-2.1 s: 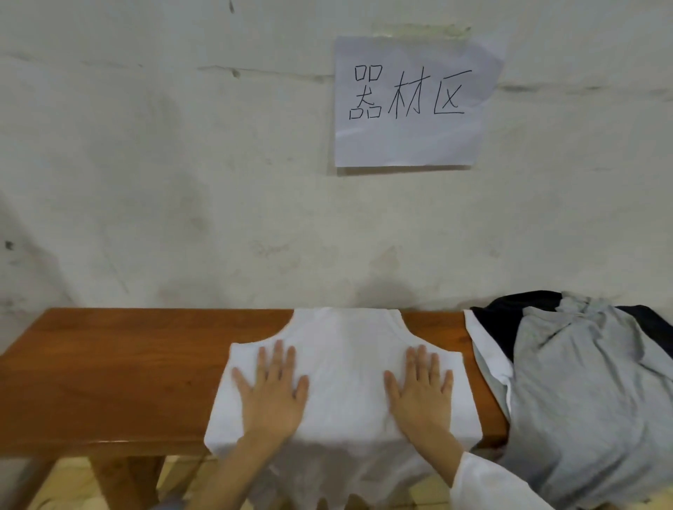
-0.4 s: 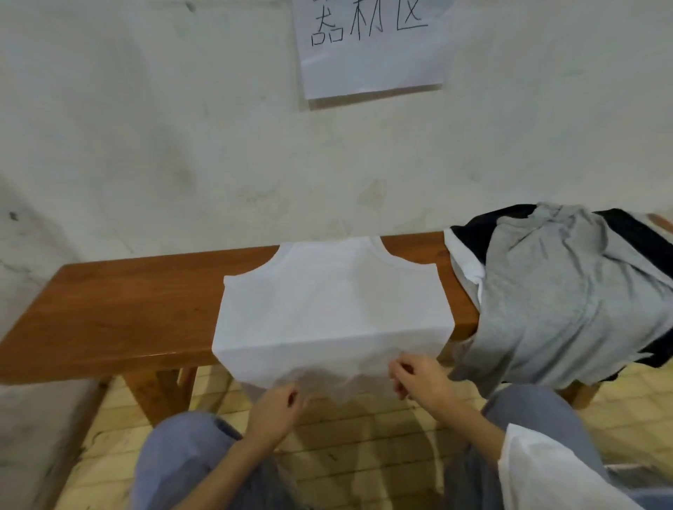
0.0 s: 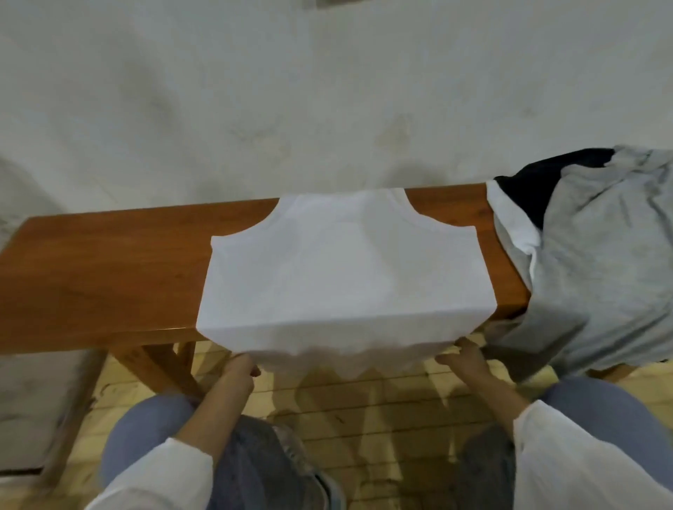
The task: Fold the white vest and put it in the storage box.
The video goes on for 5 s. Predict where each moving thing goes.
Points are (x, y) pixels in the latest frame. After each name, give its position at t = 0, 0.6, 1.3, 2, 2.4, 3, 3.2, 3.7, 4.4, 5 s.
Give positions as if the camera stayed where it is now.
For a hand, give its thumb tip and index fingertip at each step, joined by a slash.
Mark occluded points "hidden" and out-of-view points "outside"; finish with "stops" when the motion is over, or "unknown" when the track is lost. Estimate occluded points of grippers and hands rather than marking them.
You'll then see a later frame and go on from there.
white vest: (347, 300) (347, 303) (346, 330) (339, 311) (343, 273) (347, 272) (344, 272) (343, 278) (345, 283) (366, 316)
left hand: (257, 368)/(255, 363) (262, 381)/(268, 383) (251, 360)/(243, 363) (167, 289)/(178, 290) (167, 217)/(176, 220) (266, 245)/(253, 222) (292, 277)/(298, 274) (260, 348)/(258, 338) (213, 331)/(221, 327) (82, 291)/(95, 288)
right hand: (433, 362)/(447, 345) (432, 371)/(435, 379) (463, 347)/(462, 345) (523, 269)/(520, 269) (509, 207)/(505, 214) (436, 241)/(436, 231) (422, 254)/(418, 248) (448, 313)/(428, 318) (485, 304)/(478, 301) (651, 264)/(630, 253)

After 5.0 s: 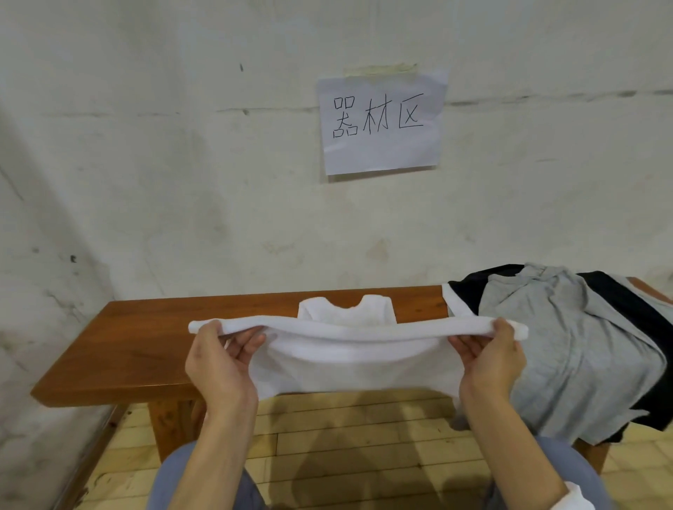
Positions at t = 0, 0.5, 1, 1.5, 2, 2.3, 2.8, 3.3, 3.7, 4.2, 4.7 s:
white vest: (355, 349) (351, 347) (346, 348) (351, 345) (361, 344) (357, 344) (349, 356) (351, 364) (350, 267) (348, 336) (349, 344)
left hand: (222, 321)/(230, 319) (253, 297)/(263, 296) (324, 325)/(320, 308) (345, 323)/(354, 307) (349, 328)/(326, 312) (343, 343)/(334, 313) (325, 375)/(317, 338) (308, 343)/(304, 352) (294, 238)/(314, 240) (308, 369)/(322, 349) (298, 301)/(294, 299)
right hand: (495, 319)/(489, 315) (446, 294)/(440, 293) (360, 323)/(381, 307) (354, 326)/(383, 309) (361, 337)/(362, 304) (372, 350)/(379, 319) (379, 375)/(374, 337) (392, 344)/(387, 349) (400, 239)/(385, 235) (394, 361)/(383, 352) (377, 299)/(384, 295)

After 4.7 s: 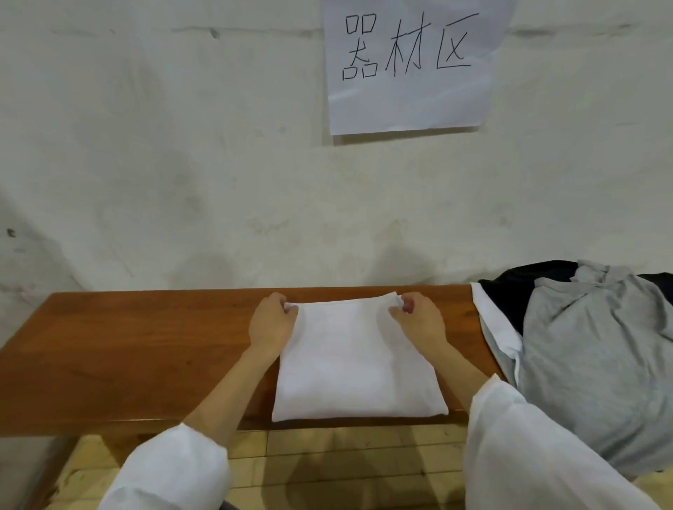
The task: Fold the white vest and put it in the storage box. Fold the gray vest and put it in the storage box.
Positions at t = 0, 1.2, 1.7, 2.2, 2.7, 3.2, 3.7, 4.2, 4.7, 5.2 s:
white vest: (353, 360) (354, 359) (356, 363) (672, 497) outside outside outside outside outside outside
left hand: (290, 304)/(285, 301) (311, 345)/(285, 327) (316, 348)/(297, 334) (555, 396)/(581, 395) outside outside outside outside outside outside
right hand: (391, 307)/(400, 299) (395, 347)/(405, 323) (405, 352)/(417, 342) outside/(663, 395) outside outside outside outside outside outside

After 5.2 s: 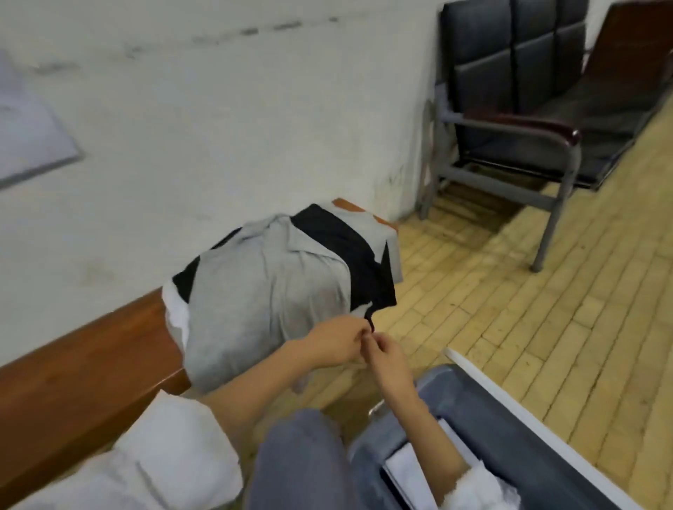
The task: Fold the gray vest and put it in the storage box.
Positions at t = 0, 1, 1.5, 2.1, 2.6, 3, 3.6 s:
gray vest: (265, 294) (282, 301) (231, 328) (73, 442) (122, 415) (113, 424) (99, 433)
left hand: (361, 338)/(367, 337) (169, 304)/(166, 307) (20, 385)/(7, 393) outside outside outside outside
right hand: (366, 334)/(360, 350) (204, 282)/(222, 273) (64, 371)/(97, 357) outside/(22, 403) (10, 378)/(52, 337) (90, 344)/(117, 317) (31, 388)/(89, 346)

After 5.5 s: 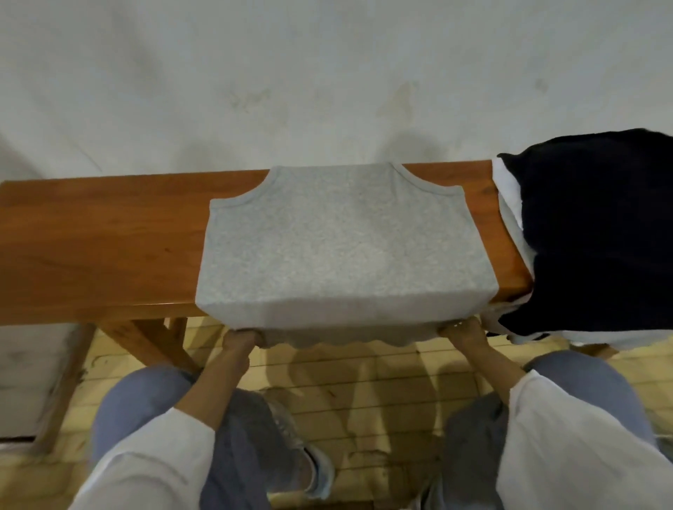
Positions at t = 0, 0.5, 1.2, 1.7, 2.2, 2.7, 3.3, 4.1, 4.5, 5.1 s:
gray vest: (347, 271) (347, 277) (346, 268) (344, 281) (343, 243) (340, 243) (343, 253) (335, 253) (337, 255) (346, 273)
left hand: (260, 340)/(250, 332) (254, 351)/(256, 356) (225, 295)/(226, 265) (169, 258)/(180, 261) (196, 181)/(198, 190) (267, 223)/(253, 209) (307, 315)/(314, 334) (165, 316)/(192, 287) (73, 265)/(77, 305) (115, 263)/(102, 298)
right hand: (438, 332)/(447, 323) (443, 359)/(439, 363) (479, 313)/(471, 274) (519, 250)/(517, 272) (469, 165)/(471, 184) (414, 211)/(425, 193) (387, 296)/(381, 321) (493, 265)/(472, 271) (637, 239)/(579, 231) outside

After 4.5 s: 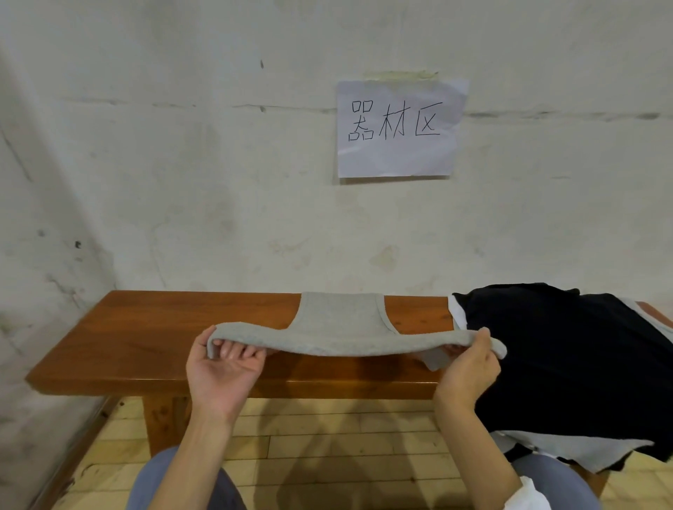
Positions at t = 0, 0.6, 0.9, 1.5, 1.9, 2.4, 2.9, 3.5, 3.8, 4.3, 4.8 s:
gray vest: (345, 336) (350, 343) (351, 343) (352, 336) (343, 339) (344, 351) (346, 356) (355, 356) (352, 359) (352, 368) (350, 380)
left hand: (221, 326)/(212, 349) (231, 330)/(238, 340) (228, 324)/(232, 338) (245, 290)/(241, 300) (295, 296)/(304, 293) (338, 337)/(322, 322) (348, 333)/(343, 313) (347, 354)/(349, 323) (347, 366)/(340, 331) (337, 385)/(339, 339) (329, 368)/(318, 375)
right hand: (486, 329)/(467, 327) (508, 324)/(486, 329) (512, 323)/(490, 332) (471, 292)/(450, 301) (381, 298)/(389, 298) (356, 316)/(369, 300) (351, 350)/(373, 356) (374, 352)/(381, 320) (374, 365)/(377, 329) (373, 380)/(384, 344) (384, 373)/(395, 377)

